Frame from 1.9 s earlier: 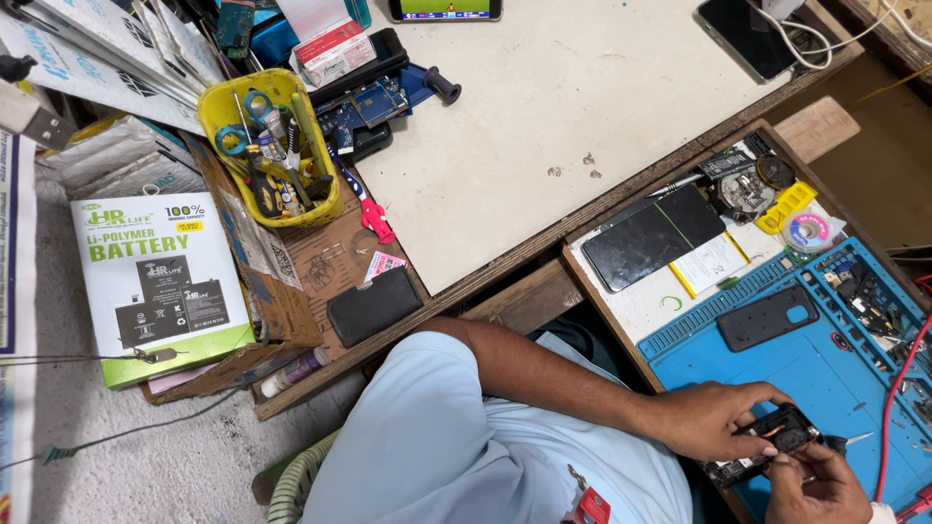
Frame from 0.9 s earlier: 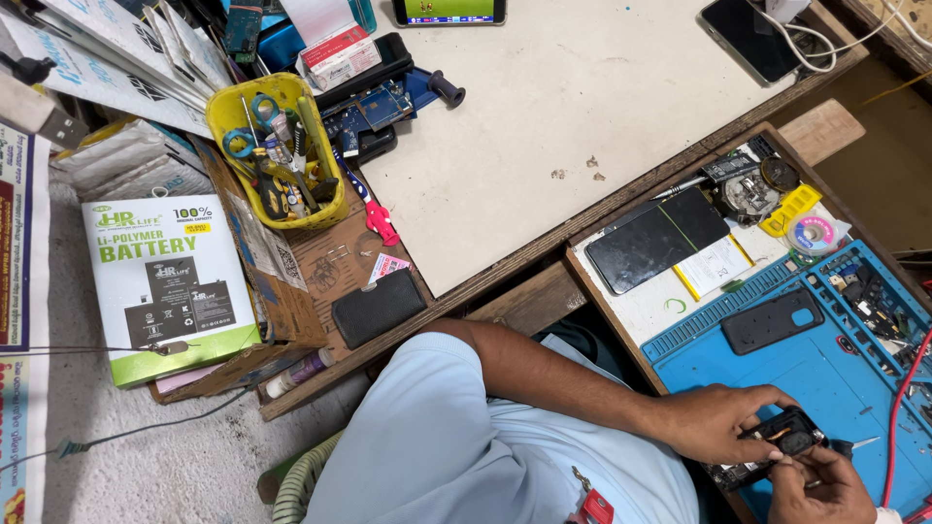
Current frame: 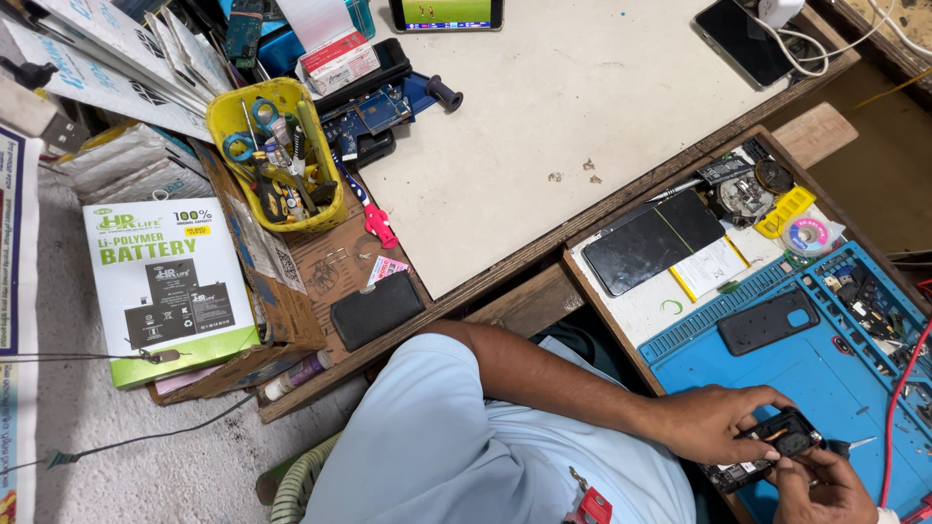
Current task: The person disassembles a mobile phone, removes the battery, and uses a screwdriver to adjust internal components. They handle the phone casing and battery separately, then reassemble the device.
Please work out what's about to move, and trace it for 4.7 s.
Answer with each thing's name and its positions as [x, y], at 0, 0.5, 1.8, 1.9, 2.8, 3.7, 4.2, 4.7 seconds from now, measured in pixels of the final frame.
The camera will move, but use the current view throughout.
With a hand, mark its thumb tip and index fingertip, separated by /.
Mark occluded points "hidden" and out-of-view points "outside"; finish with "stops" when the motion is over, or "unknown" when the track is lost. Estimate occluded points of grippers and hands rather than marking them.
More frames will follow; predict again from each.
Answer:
left hand: [767, 459]/[789, 410] [768, 456]/[791, 408] [791, 454]/[819, 408] [790, 458]/[817, 413] [780, 437]/[801, 395] [762, 462]/[782, 421] [759, 459]/[774, 418] [767, 451]/[777, 416]
right hand: [788, 453]/[795, 450] [785, 450]/[794, 447] [802, 469]/[813, 450] [801, 473]/[812, 455] [777, 447]/[791, 454] [768, 459]/[776, 436] [770, 452]/[783, 448] [779, 453]/[782, 448]

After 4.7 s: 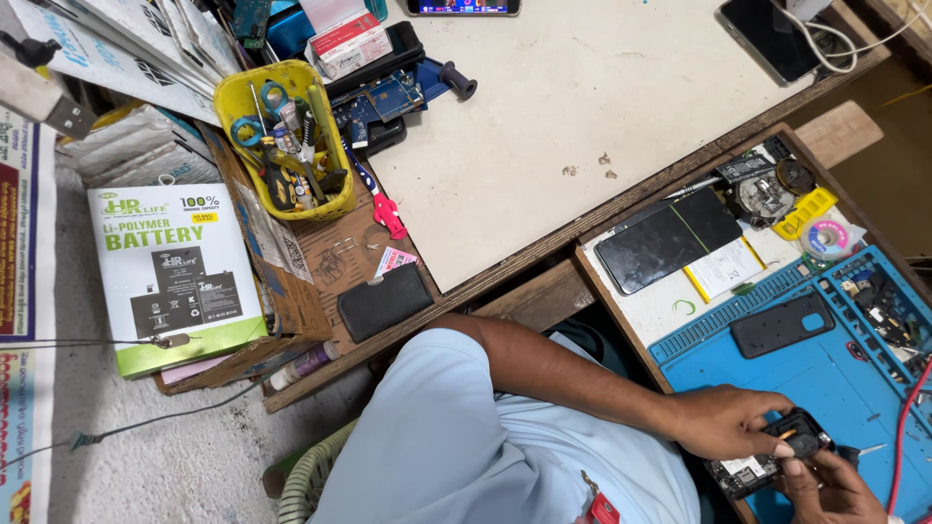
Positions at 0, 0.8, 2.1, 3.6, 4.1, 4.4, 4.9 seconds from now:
opened black keypad phone: [767, 453] [765, 448] [776, 436] [780, 445] stops
left hand: [786, 456]/[797, 420] [779, 449]/[795, 417] [799, 428]/[827, 396] [805, 437]/[839, 406] stops
right hand: [795, 455]/[798, 450] [793, 455]/[796, 446] [815, 444]/[801, 424] [792, 464]/[802, 443] stops

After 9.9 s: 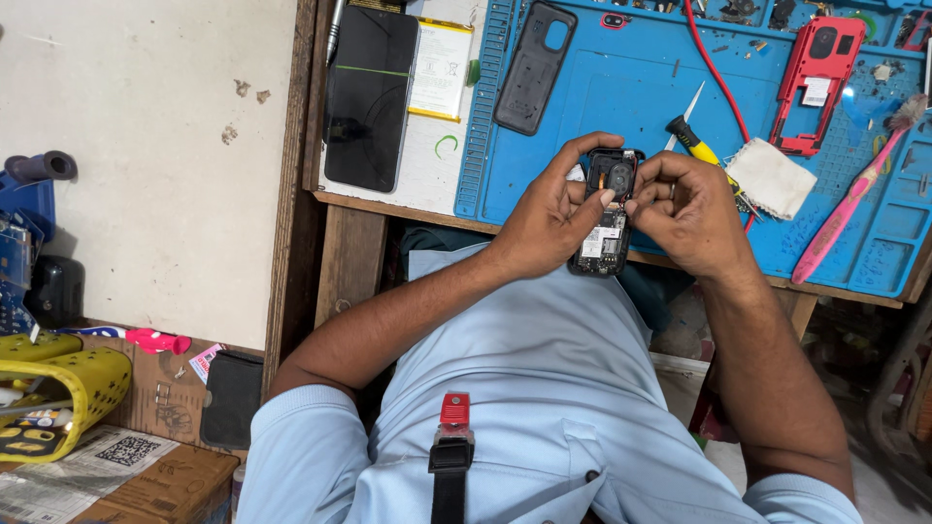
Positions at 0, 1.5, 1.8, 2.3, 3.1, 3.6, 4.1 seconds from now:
left hand: [610, 197]/[616, 137] [611, 204]/[623, 141] [611, 205]/[623, 142] [612, 204]/[621, 143] [607, 206]/[616, 145] [598, 187]/[602, 133] [593, 182]/[608, 165]
right hand: [629, 206]/[632, 192] [629, 209]/[636, 194] [630, 210]/[635, 193] [628, 209]/[633, 194] [628, 212]/[631, 196] [639, 206]/[630, 183] [753, 135]/[847, 82]

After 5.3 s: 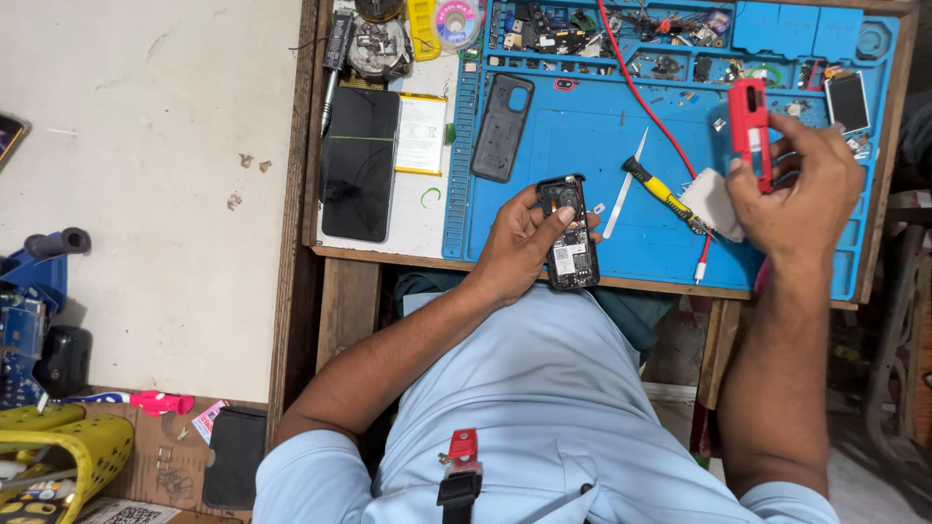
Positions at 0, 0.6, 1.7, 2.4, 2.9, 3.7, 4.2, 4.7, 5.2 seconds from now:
opened black keypad phone: [568, 233] [571, 230] [560, 214] [561, 218] [563, 215] [596, 228] [588, 265] stops
red phone housing: [750, 135] [738, 136] [662, 158] [656, 158] [663, 156] [662, 145] stops
left hand: [569, 211]/[578, 193] [572, 219]/[580, 186] [556, 240]/[552, 164] [568, 237]/[549, 156] [566, 234]/[557, 166] [551, 238]/[575, 206] [583, 255]/[579, 247] [585, 256]/[574, 252] [585, 257]/[573, 260]
right hand: [743, 169]/[770, 127] [726, 175]/[768, 134] [655, 198]/[678, 154] [651, 198]/[673, 154] [651, 189]/[689, 137] [640, 202]/[635, 189] [611, 225]/[603, 215] [589, 240]/[587, 223] [586, 242]/[586, 230]

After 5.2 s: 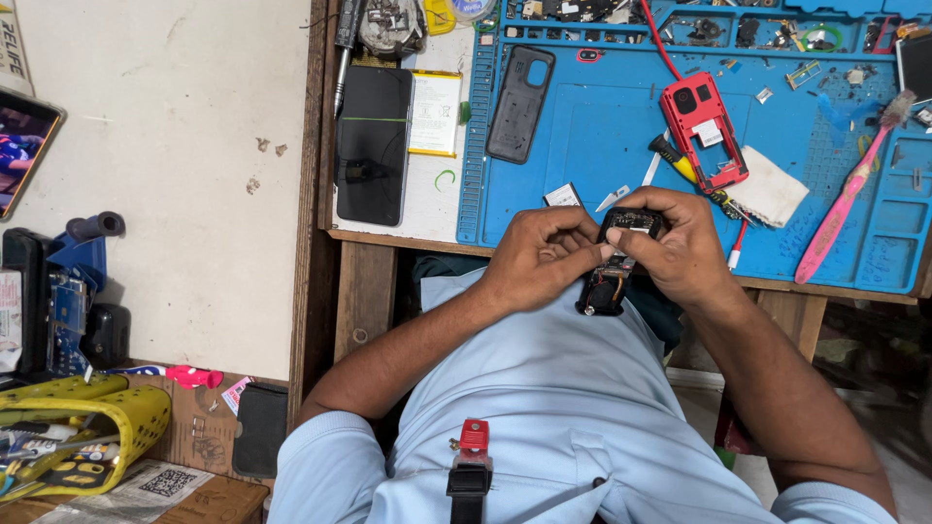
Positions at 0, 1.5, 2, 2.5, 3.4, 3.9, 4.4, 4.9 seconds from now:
opened black keypad phone: [616, 261] [608, 271] [603, 266] [615, 231] [610, 225] [625, 237] [628, 248] [627, 259]
left hand: [608, 251]/[595, 254] [598, 251]/[582, 247] [602, 244]/[586, 236] [591, 247]/[606, 229] [595, 253]/[605, 237] [604, 250]/[603, 224] [607, 232]/[602, 216] [610, 238]/[603, 226]
right hand: [611, 234]/[611, 222] [614, 244]/[607, 226] [620, 238]/[616, 211] [630, 253]/[655, 233] [627, 246]/[645, 227] [627, 239]/[647, 217] [642, 208]/[642, 184] [625, 219]/[618, 203]

